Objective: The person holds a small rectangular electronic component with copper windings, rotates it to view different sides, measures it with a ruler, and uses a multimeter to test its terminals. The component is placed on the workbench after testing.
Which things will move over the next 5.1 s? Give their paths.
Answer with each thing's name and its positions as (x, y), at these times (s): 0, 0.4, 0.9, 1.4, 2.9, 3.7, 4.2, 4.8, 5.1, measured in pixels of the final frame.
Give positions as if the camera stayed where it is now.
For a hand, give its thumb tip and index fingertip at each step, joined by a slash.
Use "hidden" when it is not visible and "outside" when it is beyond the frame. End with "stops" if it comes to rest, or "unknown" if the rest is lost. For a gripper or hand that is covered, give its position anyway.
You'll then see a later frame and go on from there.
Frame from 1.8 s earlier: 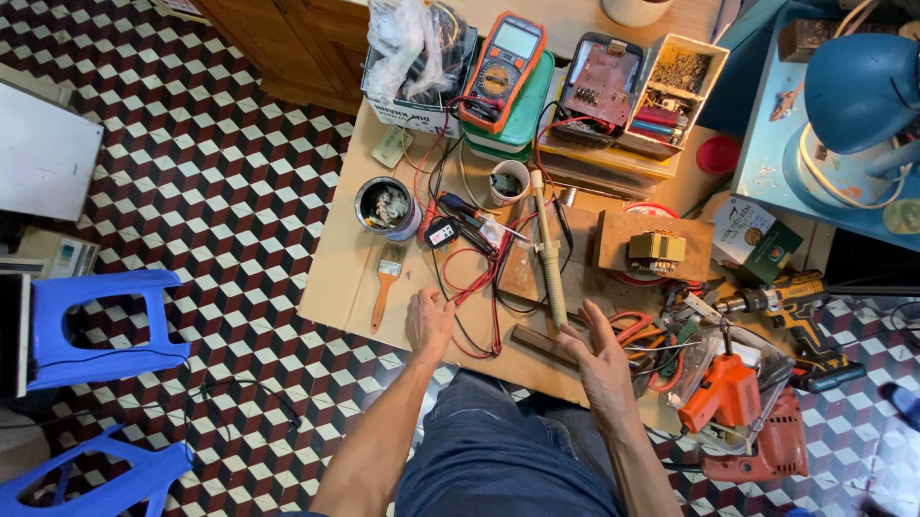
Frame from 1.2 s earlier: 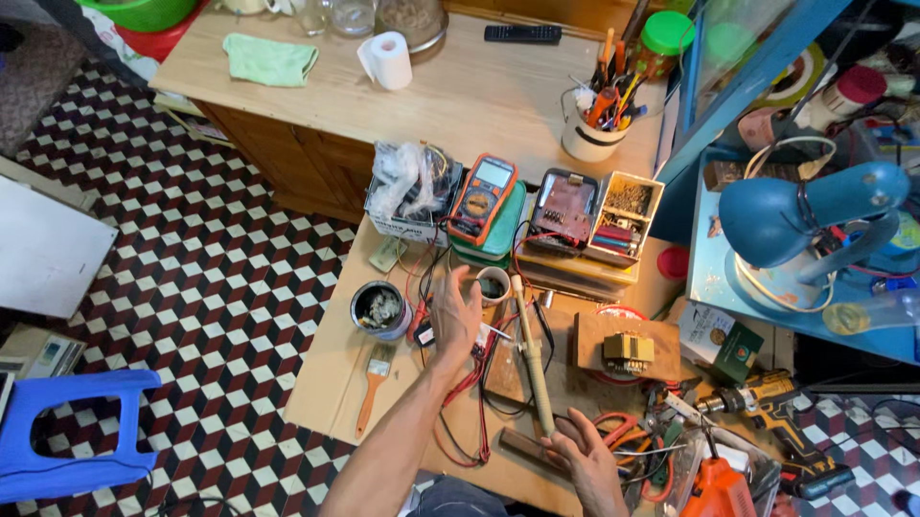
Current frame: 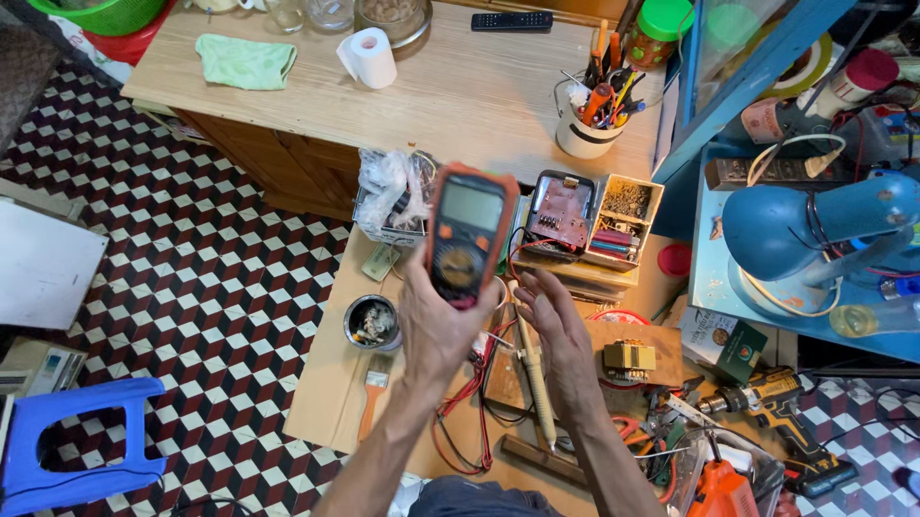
orange digital multimeter: (467, 237) (554, 347) (543, 344) (538, 349) (514, 326) (512, 331) (508, 335) (508, 336) (485, 325)
left hand: (494, 286)/(424, 240) (520, 310)/(564, 312) (514, 304)/(565, 316) (509, 304)/(556, 308) (472, 293)/(528, 287) (474, 286)/(529, 279) (474, 287)/(522, 276) (476, 287)/(521, 277) (452, 280)/(511, 282)
right hand: (542, 303)/(534, 275) (587, 319)/(554, 312) (545, 380)/(560, 367) (539, 377)/(555, 366) (526, 345)/(539, 334) (519, 361)/(515, 341) (515, 362)/(507, 342) (518, 364)/(506, 350) (566, 325)/(560, 309)

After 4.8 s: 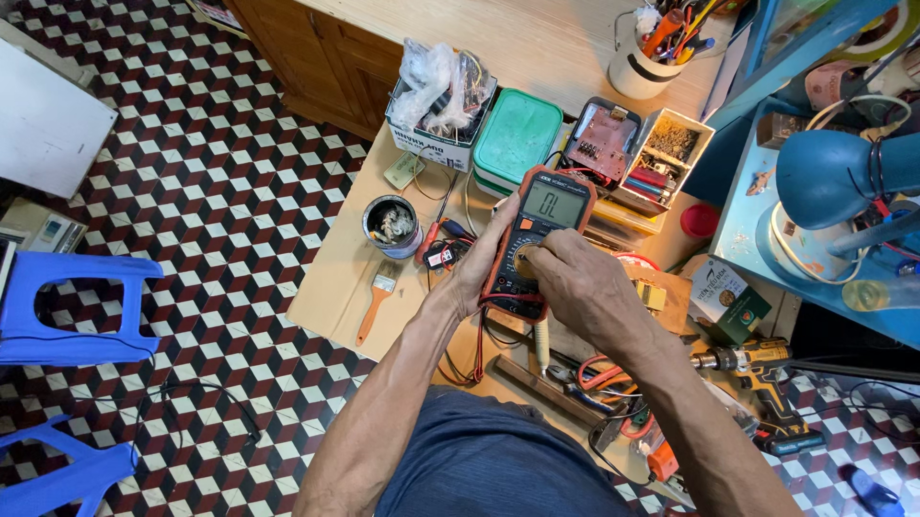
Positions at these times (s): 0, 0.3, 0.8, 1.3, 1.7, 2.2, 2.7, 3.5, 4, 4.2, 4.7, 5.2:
orange digital multimeter: (538, 243) (519, 224) (510, 140) (508, 144) (515, 140) stops
red test probe with lead: hidden hidden (478, 312) (488, 283) (481, 255) (491, 283) (535, 310) (595, 340) (592, 357) (566, 335) (557, 323) (574, 331)
black test probe with lead: hidden hidden (475, 308) (485, 279) (485, 257) (492, 281) (531, 315) (604, 346) (624, 394) (656, 371) (630, 348) (607, 337)
left hand: (509, 196)/(552, 198) (489, 182)/(546, 196) (503, 122)/(508, 139) (504, 131)/(499, 149) (441, 239)/(465, 241) (448, 178)/(465, 179) (348, 170)/(360, 178) (587, 354)/(589, 368) (587, 378)/(595, 374) (561, 349)/(569, 328) (562, 329)/(566, 313) (585, 332)/(582, 329)
right hand: (539, 276)/(531, 259) (591, 248)/(586, 233) (483, 324)/(468, 325) (498, 301)/(494, 278) (516, 242)/(503, 226) (496, 331)/(494, 311) (582, 352)/(587, 343) (524, 468)/(524, 422) (642, 378)/(629, 364) (653, 372)/(654, 352) (631, 340)/(614, 335) (609, 333)/(596, 337)

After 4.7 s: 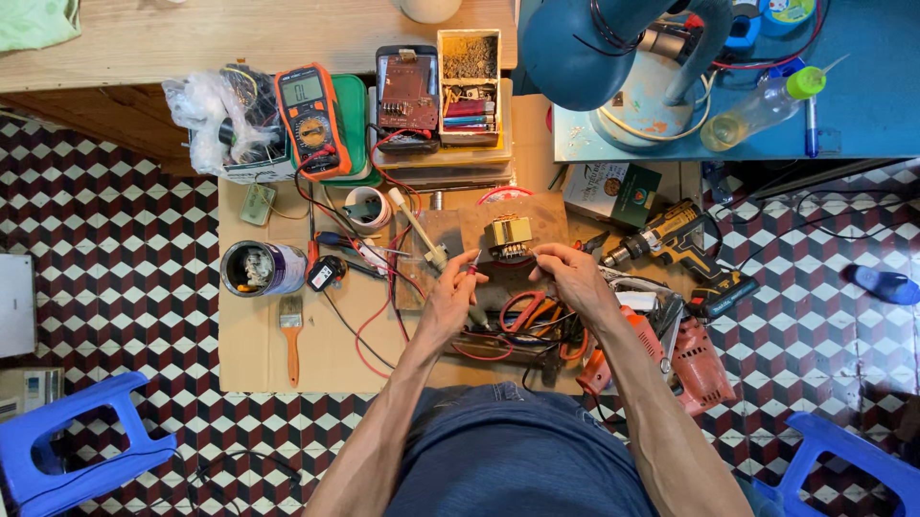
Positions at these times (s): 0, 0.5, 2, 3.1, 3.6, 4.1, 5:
red test probe with lead: (469, 270) (493, 267) (496, 267) (505, 265) (500, 261) (493, 265) (495, 266)
black test probe with lead: (546, 264) (522, 262) (517, 259) (523, 258) (519, 257) (520, 266) (515, 266)
left hand: (472, 275)/(476, 254) (500, 266)/(503, 261) (499, 261)/(503, 264) (507, 265)/(508, 266) (502, 257)/(505, 259) stops
right hand: (541, 257)/(529, 257) (520, 258)/(514, 265) (514, 255)/(523, 258) (523, 260)/(533, 260) (514, 253)/(523, 256) (526, 268)/(528, 269) (512, 264)/(528, 260)

